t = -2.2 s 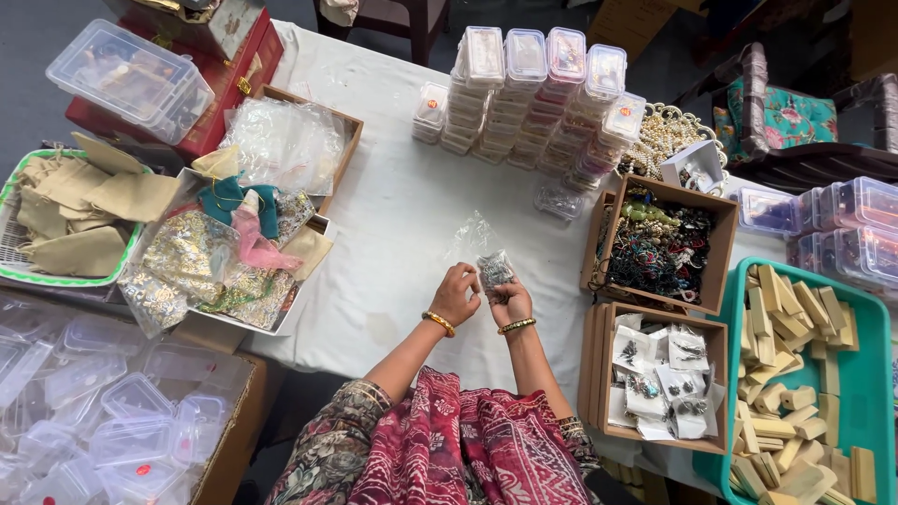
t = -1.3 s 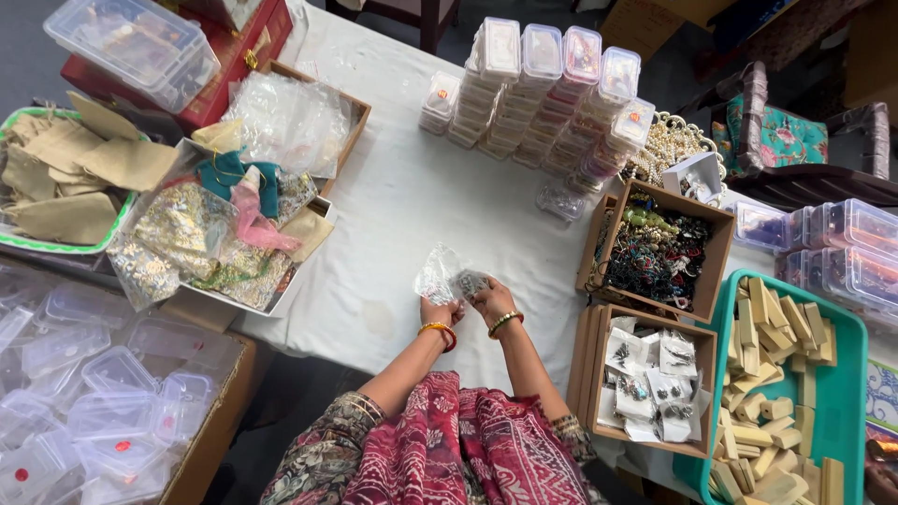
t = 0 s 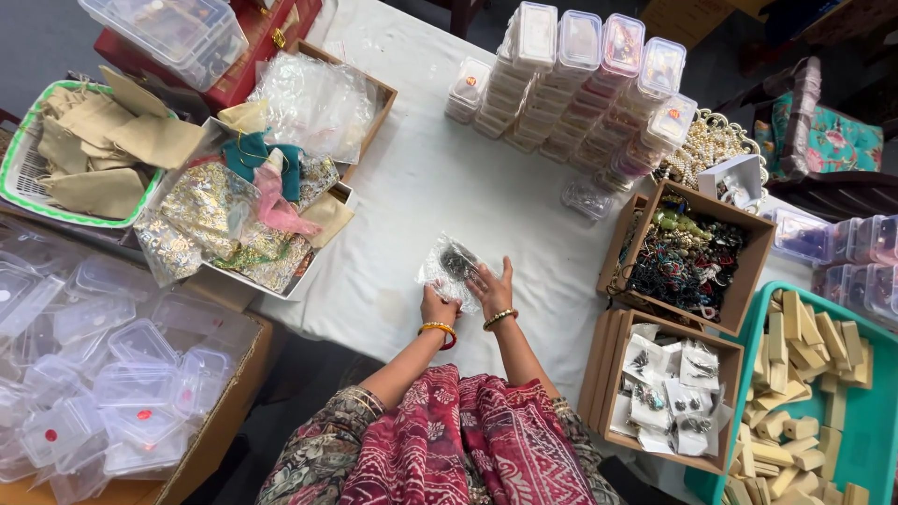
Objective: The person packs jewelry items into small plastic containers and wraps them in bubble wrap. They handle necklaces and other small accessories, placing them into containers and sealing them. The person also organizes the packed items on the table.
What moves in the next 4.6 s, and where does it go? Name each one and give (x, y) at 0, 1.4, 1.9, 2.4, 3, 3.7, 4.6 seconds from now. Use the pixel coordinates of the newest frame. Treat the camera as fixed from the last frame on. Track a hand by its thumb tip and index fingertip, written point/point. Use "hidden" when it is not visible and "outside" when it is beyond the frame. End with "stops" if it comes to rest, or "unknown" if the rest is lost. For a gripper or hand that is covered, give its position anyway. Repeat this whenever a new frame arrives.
small packet of silver jewelry: (455, 262) (472, 239) (469, 245) (467, 256) (471, 263) (476, 274) (471, 271)
clear plastic bag: (449, 269) (469, 243) (460, 249) (460, 257) (466, 265) (475, 275) (471, 272)
left hand: (460, 300)/(443, 286) (449, 243)/(447, 240) (443, 272)/(446, 273) (444, 259)/(434, 262) (455, 278)/(446, 245) (464, 287)/(475, 260) (465, 277)/(462, 235)
right hand: (484, 266)/(505, 258) (492, 266)/(498, 264) (484, 291)/(476, 274) (478, 262)/(484, 264) (471, 286)/(468, 275) (488, 283)/(492, 279) (483, 274)/(487, 267)

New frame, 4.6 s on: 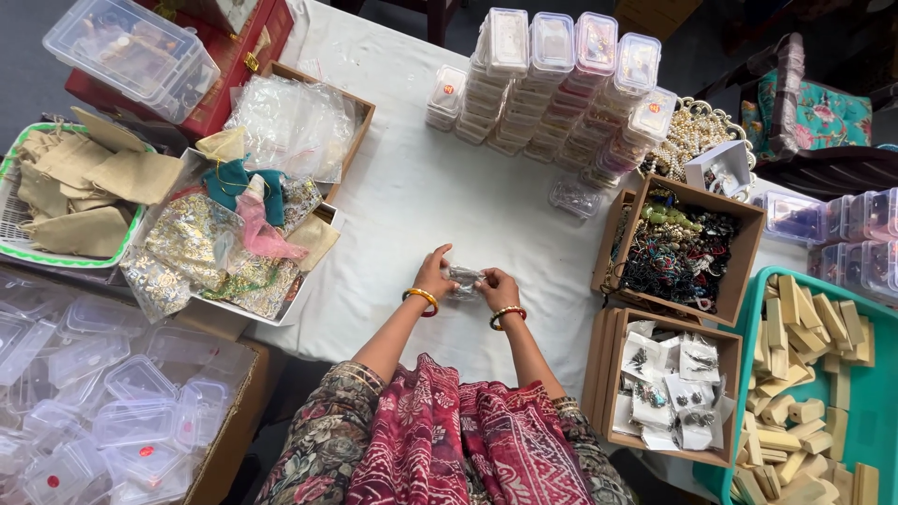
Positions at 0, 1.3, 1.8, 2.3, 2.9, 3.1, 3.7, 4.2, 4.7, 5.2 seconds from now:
small packet of silver jewelry: (463, 281) (468, 277) (452, 287) (476, 293) (474, 301) (474, 302) (475, 301) (474, 298) (501, 300) (517, 311)
clear plastic bag: (463, 281) (468, 277) (452, 287) (476, 293) (474, 301) (474, 302) (475, 301) (474, 298) (501, 300) (517, 311)
pink drawstring pouch: (258, 227) (258, 227) (258, 227) (258, 227) (258, 227) (258, 227) (258, 227) (277, 239) (456, 219) (456, 205)
left hand: (457, 287)/(450, 245) (464, 279)/(461, 273) (433, 298)/(414, 274) (208, 348)/(174, 356) (161, 343)/(129, 354) (133, 323)/(96, 336) (210, 261)/(208, 244) (310, 230)/(298, 240) (444, 202)/(416, 189) (455, 262)/(461, 238)
right hand: (475, 282)/(479, 275) (471, 281)/(472, 267) (454, 288)/(454, 275) (482, 292)/(480, 280) (481, 299)/(479, 289) (480, 300)/(478, 290) (481, 299)/(480, 289) (479, 296)/(479, 285) (505, 300)/(507, 288) (518, 312)/(525, 299)

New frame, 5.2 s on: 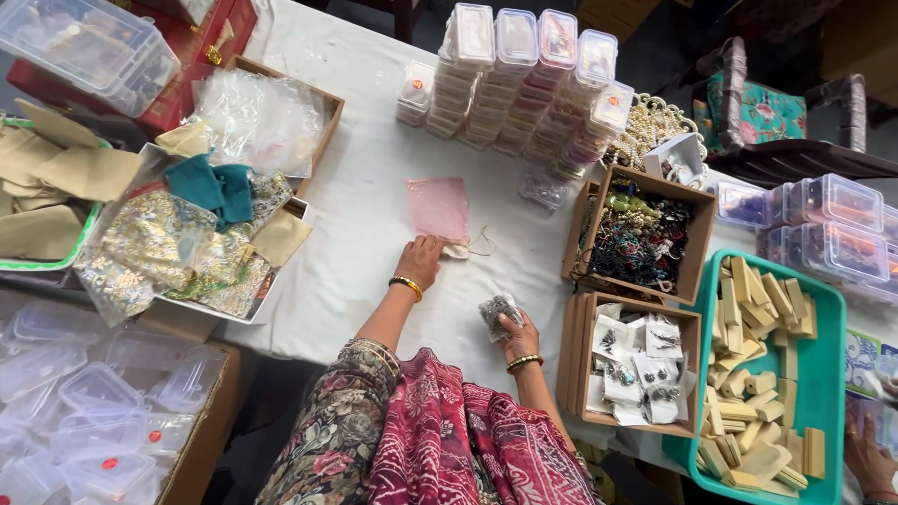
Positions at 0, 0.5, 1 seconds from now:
small packet of silver jewelry: (500, 314) (454, 297) (462, 297)
clear plastic bag: (500, 314) (454, 297) (462, 297)
pink drawstring pouch: (438, 210) (437, 227) (428, 238)
left hand: (437, 267)/(443, 243) (435, 263)/(435, 263) (437, 279)/(434, 271)
right hand: (501, 316)/(507, 303) (460, 305)/(456, 272) (464, 306)/(463, 284)

